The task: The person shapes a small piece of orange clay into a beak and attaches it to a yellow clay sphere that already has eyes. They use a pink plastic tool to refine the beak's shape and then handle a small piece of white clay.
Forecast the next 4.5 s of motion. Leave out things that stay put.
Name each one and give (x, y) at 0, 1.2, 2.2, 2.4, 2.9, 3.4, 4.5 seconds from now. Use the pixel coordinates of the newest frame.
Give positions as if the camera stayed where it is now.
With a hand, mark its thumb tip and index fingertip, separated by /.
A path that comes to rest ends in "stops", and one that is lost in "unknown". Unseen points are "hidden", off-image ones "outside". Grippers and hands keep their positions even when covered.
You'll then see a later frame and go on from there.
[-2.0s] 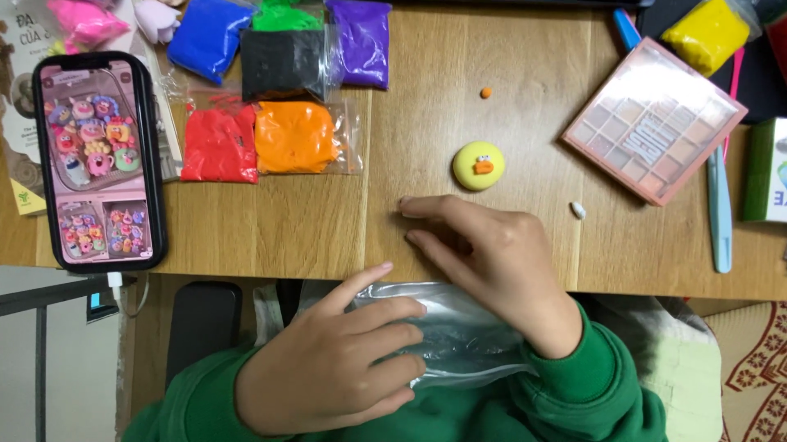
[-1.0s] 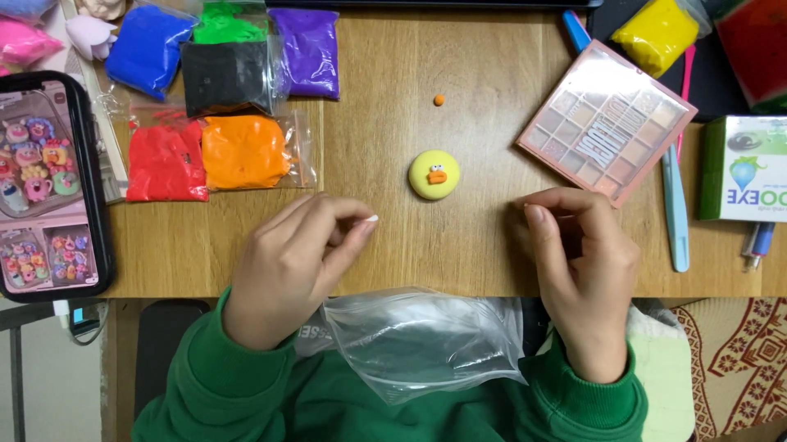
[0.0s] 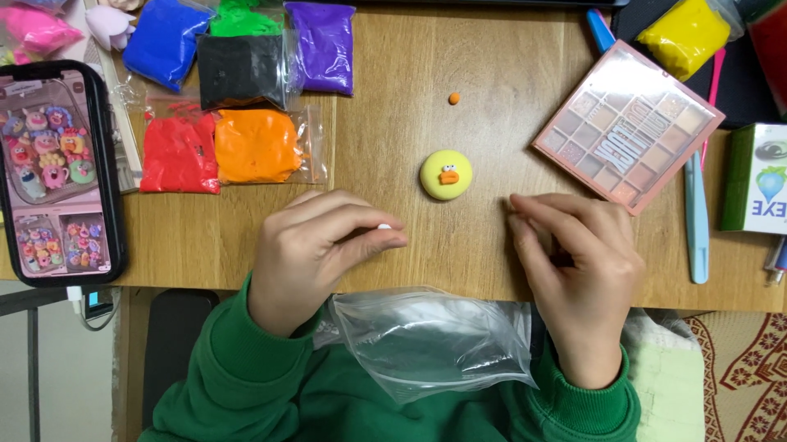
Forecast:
clear plastic bag of white clay: (430, 341) (430, 341) (434, 373) (431, 375) (404, 417) stops
small white clay piece: (384, 227) hidden (408, 275) (408, 275) (408, 275) (408, 275) (419, 269)
flattened white clay piece: hidden hidden hidden hidden (469, 326) (446, 348) (525, 294)
left hand: (403, 241)/(396, 227) (405, 246)/(400, 236) (408, 409)/(370, 428) (401, 413)/(371, 431) outside (428, 364)/(454, 324) (418, 265)/(418, 256)
right hand: (517, 214)/(521, 199) (462, 356)/(451, 344) (468, 355)/(474, 326) (470, 348)/(493, 370) (466, 341)/(472, 288) (447, 350)/(475, 303) (524, 293)/(518, 286)

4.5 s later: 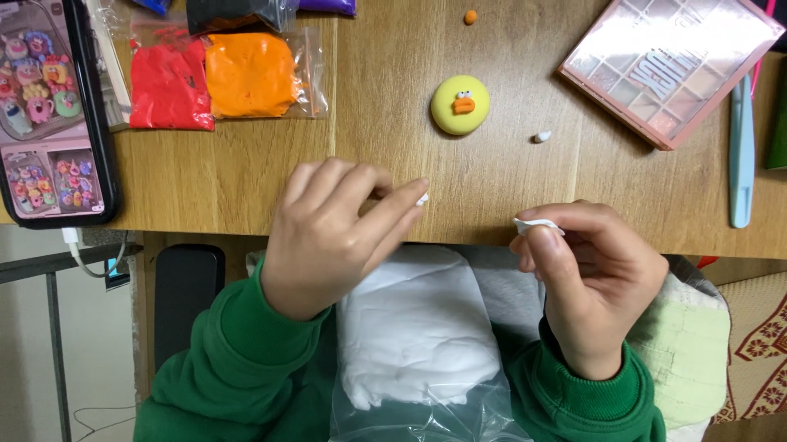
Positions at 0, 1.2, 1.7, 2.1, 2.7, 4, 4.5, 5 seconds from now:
small white clay piece: (422, 199) (380, 119) (394, 145) (384, 147) (385, 146) (383, 122) stops
flattened white clay piece: (537, 226) (543, 202) (540, 199) (532, 210) (522, 216) (514, 225) (631, 186) (594, 185)
left hand: (421, 198)/(421, 187) (400, 173)/(374, 103) (404, 199)/(388, 139) (403, 205)/(390, 144) (413, 163)/(381, 137) (489, 223)/(495, 212) (525, 114)/(529, 146) (567, 151)/(585, 116)
right hand: (536, 223)/(530, 219) (547, 200)/(537, 191) (542, 200)/(538, 182) (517, 214)/(530, 204) (507, 220)/(522, 213) (502, 232)/(496, 223) (631, 185)/(632, 172) (594, 187)/(610, 190)

